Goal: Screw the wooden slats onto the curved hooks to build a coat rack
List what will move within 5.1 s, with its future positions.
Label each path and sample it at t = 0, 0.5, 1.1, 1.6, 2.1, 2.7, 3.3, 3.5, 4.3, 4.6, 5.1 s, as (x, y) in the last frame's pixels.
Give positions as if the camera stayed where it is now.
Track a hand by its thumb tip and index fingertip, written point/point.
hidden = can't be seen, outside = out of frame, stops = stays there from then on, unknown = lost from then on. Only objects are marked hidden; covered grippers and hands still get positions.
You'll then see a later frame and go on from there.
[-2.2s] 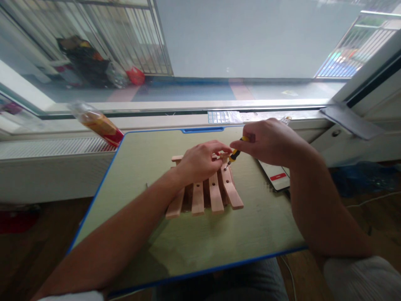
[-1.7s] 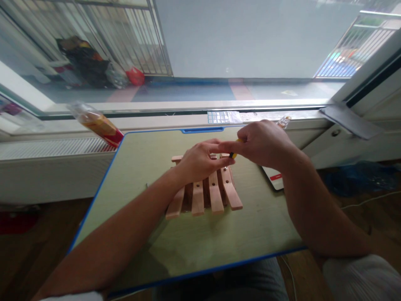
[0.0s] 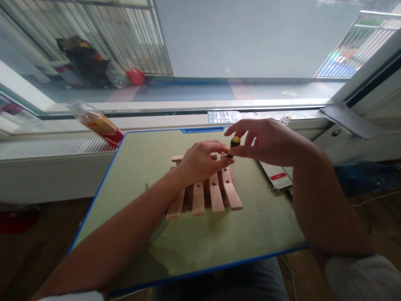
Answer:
right hand: (231, 152)/(229, 142) (232, 147)/(243, 146) (235, 150)/(228, 143) (231, 149)/(235, 147) (225, 144)/(245, 145) (235, 150)/(237, 147) (225, 145)/(246, 150) (233, 152)/(234, 144) (228, 146)/(249, 148) (232, 151)/(234, 144) (239, 149)/(235, 145)

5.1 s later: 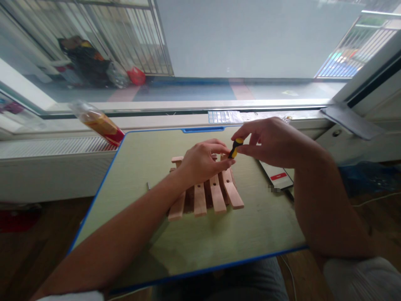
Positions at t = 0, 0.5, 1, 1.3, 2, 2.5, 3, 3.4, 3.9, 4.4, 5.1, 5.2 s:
right hand: (239, 148)/(235, 145) (230, 146)/(249, 146) (241, 148)/(234, 144) (235, 147)/(244, 147) (240, 148)/(232, 145) (237, 148)/(244, 148) (231, 145)/(250, 148) (239, 152)/(233, 143) (236, 150)/(242, 148) (232, 151)/(245, 150) (240, 149)/(239, 147) (238, 148)/(243, 147)

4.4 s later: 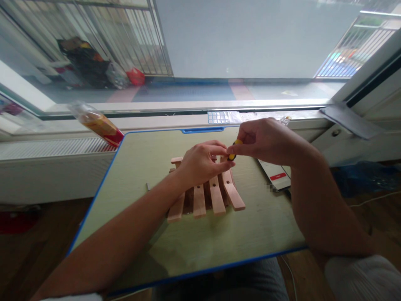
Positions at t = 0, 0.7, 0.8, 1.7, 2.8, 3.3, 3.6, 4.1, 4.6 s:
right hand: (231, 151)/(244, 150) (239, 150)/(238, 147) (237, 149)/(242, 148) (239, 150)/(236, 146) (238, 153)/(232, 144) (234, 150)/(244, 149) (233, 151)/(242, 149) (240, 149)/(234, 148) (235, 147)/(247, 149)

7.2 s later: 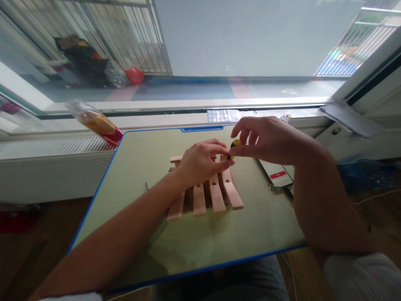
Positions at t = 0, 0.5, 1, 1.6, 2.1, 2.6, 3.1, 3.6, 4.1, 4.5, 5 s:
right hand: (233, 152)/(235, 145) (234, 151)/(241, 148) (229, 148)/(250, 149) (236, 150)/(235, 148) (228, 147)/(247, 147) (235, 152)/(235, 147) (231, 150)/(249, 148) (235, 154)/(231, 145) (234, 154)/(244, 152) (229, 151)/(241, 149) (231, 152)/(241, 151)

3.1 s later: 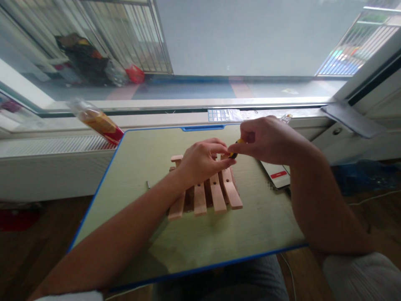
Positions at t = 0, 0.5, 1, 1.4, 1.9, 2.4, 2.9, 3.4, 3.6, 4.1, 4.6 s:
yellow and black screwdriver: (234, 153) (234, 149) (235, 152) (232, 152) (234, 152) (234, 146) (237, 149) (240, 145) (241, 149) (239, 147) (249, 159)
left hand: (236, 161)/(232, 158) (235, 161)/(232, 158) (235, 163)/(232, 158) (233, 162)/(231, 158) (234, 163)/(231, 157) (236, 162)/(232, 157) (238, 161)/(234, 155) (239, 160)/(236, 155) (241, 163)/(236, 157) (239, 165)/(236, 160) (248, 172)/(242, 164)
right hand: (232, 149)/(250, 147) (236, 153)/(231, 144) (235, 154)/(245, 151) (230, 151)/(242, 148) (232, 152)/(242, 150) (233, 152)/(230, 143) (235, 146)/(246, 145) (246, 147)/(239, 144) (242, 152)/(245, 148) (238, 154)/(239, 147) (246, 156)/(260, 153)

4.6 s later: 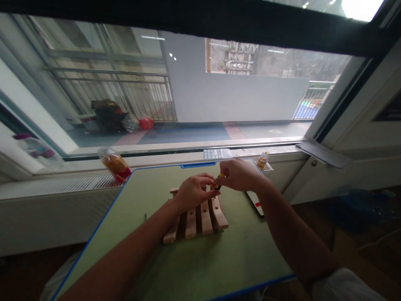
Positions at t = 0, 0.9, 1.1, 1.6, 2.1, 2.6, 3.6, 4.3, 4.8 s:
yellow and black screwdriver: (219, 183) (211, 179) (208, 178) (208, 175) (208, 176) (210, 176) (214, 182) (223, 183) (220, 177)
small metal screw: (145, 217) (145, 217) (145, 217) (145, 217) (145, 217) (145, 217) hidden hidden (170, 200)
left hand: (221, 192)/(219, 188) (215, 189)/(213, 185) (211, 187)/(211, 182) (210, 185)/(210, 182) (210, 185)/(210, 183) (211, 186)/(211, 183) (187, 177)/(191, 173) (152, 216)/(147, 219) (169, 193)/(166, 192)
right hand: (217, 181)/(226, 180) (207, 177)/(217, 176) (204, 175)/(215, 175) (208, 176)/(210, 175) (203, 176)/(215, 174) (209, 175)/(214, 174) (216, 177)/(218, 179) (222, 181)/(224, 183) (220, 174)/(222, 177)

